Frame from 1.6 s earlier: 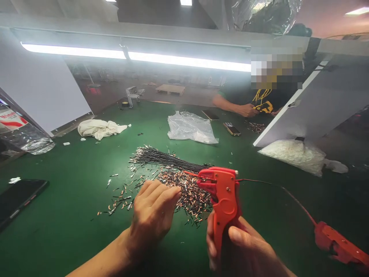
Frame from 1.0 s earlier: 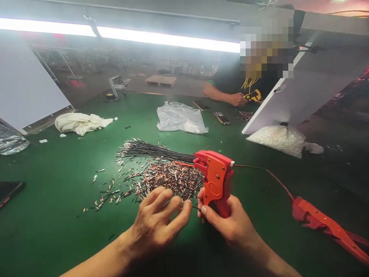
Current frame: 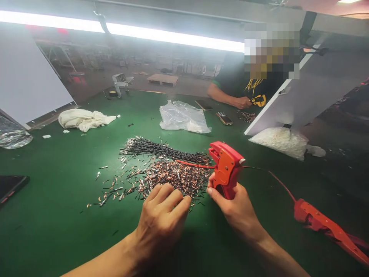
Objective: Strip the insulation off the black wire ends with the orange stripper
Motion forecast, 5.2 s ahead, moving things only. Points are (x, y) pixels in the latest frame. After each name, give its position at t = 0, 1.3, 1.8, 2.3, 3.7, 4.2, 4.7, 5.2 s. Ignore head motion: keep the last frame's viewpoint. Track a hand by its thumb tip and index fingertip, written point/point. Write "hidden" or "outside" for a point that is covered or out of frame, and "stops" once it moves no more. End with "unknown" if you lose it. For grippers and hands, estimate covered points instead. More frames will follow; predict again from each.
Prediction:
orange wire stripper: (226, 171) (210, 189) (209, 186) (211, 192) (203, 194) (209, 190) (207, 201) (209, 201)
short black wire: hidden hidden hidden hidden (188, 195) (183, 189) (177, 182) (178, 183)
left hand: (185, 200)/(190, 203) (168, 187)/(173, 184) (182, 206)/(189, 208) (175, 195)/(182, 195) (184, 199)/(188, 206) (165, 182)/(169, 179) (170, 185)/(176, 183) (170, 185)/(176, 184)
right hand: (207, 186)/(209, 183) (208, 219)/(198, 215) (208, 222)/(195, 207) (217, 239)/(196, 217) (210, 191)/(202, 226) (214, 200)/(201, 218) (211, 223)/(198, 232) (209, 219)/(205, 236)

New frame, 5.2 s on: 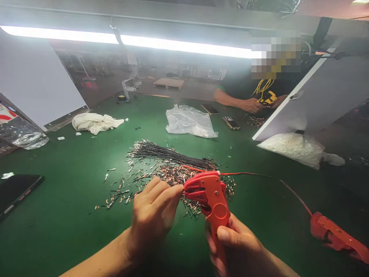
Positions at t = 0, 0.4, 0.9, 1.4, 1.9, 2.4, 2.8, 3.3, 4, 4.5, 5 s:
right hand: (217, 229)/(212, 247) (215, 229)/(212, 254) (214, 222)/(215, 236) (217, 218)/(211, 248) (219, 221)/(209, 247) (220, 228)/(214, 247) (214, 221)/(215, 254) (218, 221)/(214, 248) (222, 220)/(206, 243) (222, 225)/(206, 249) (220, 228)/(212, 244)

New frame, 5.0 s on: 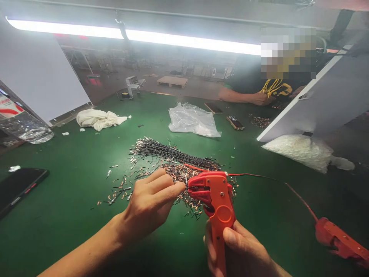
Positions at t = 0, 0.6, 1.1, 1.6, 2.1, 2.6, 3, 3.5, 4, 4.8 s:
orange wire stripper: (221, 211) (222, 211) (219, 210) (258, 187) (238, 189) (222, 196) (218, 193) (243, 177) (236, 181) (218, 207)
short black wire: (187, 188) (186, 189) (187, 188) (198, 201) (211, 215) hidden hidden hidden hidden hidden
left hand: (175, 186)/(186, 192) (175, 190)/(185, 192) (175, 189)/(183, 192) (182, 205)/(192, 201) (201, 230)/(208, 222) (203, 229)/(207, 227) (198, 228)/(199, 243) (193, 205)/(195, 205) (186, 198)/(191, 197) (186, 203)/(190, 201)
right hand: (222, 229)/(213, 244) (223, 227)/(215, 240) (229, 226)/(208, 241) (231, 206)/(227, 196) (216, 212)/(217, 206) (218, 221)/(216, 214) (222, 211)/(218, 205) (225, 191)/(225, 192) (224, 203)/(219, 194) (236, 254)/(209, 247)

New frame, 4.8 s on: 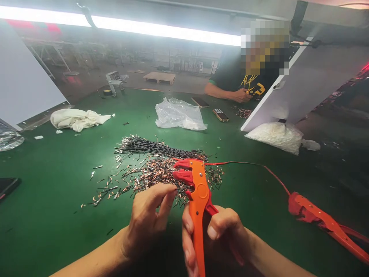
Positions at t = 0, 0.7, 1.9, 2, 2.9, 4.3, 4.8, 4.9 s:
orange wire stripper: (200, 194) (201, 195) (199, 185) (199, 185) (209, 179) (202, 192) (197, 197) (197, 199)
short black wire: hidden hidden hidden hidden (194, 207) (172, 186) (179, 197) (173, 192)
left hand: (171, 194)/(174, 191) (179, 202)/(184, 205) (178, 195)/(182, 195) (176, 193)/(181, 193) (184, 213)/(193, 209) (166, 188)/(168, 191) (173, 201)/(177, 210) (168, 198)/(172, 203)
right hand: (216, 233)/(191, 231) (206, 207)/(198, 235) (201, 202)/(188, 203) (200, 204)/(187, 205) (196, 209)/(194, 197) (201, 234)/(188, 218) (196, 236)/(184, 226) (200, 239)/(185, 229)

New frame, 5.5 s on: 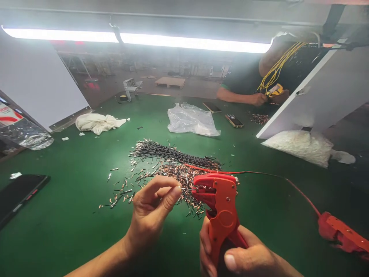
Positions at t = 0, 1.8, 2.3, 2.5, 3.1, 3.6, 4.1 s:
orange wire stripper: (223, 215) hidden (215, 206) (216, 208) (246, 199) (224, 186) (220, 187)
left hand: (177, 190)/(179, 191) (183, 182)/(177, 196) (180, 178)/(177, 188) (179, 179)/(176, 186) (180, 188)/(179, 194) (181, 191)/(179, 197) (182, 194)/(180, 199)

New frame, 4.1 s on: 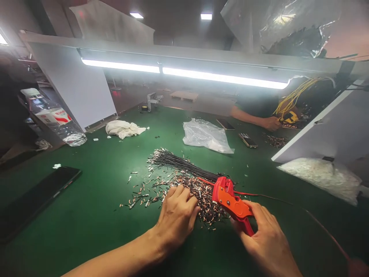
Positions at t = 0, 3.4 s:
orange wire stripper: (233, 205) (215, 209)
left hand: (195, 205)/(193, 210) (201, 215)/(214, 224)
right hand: (236, 218)/(240, 207) (223, 225)/(227, 212)

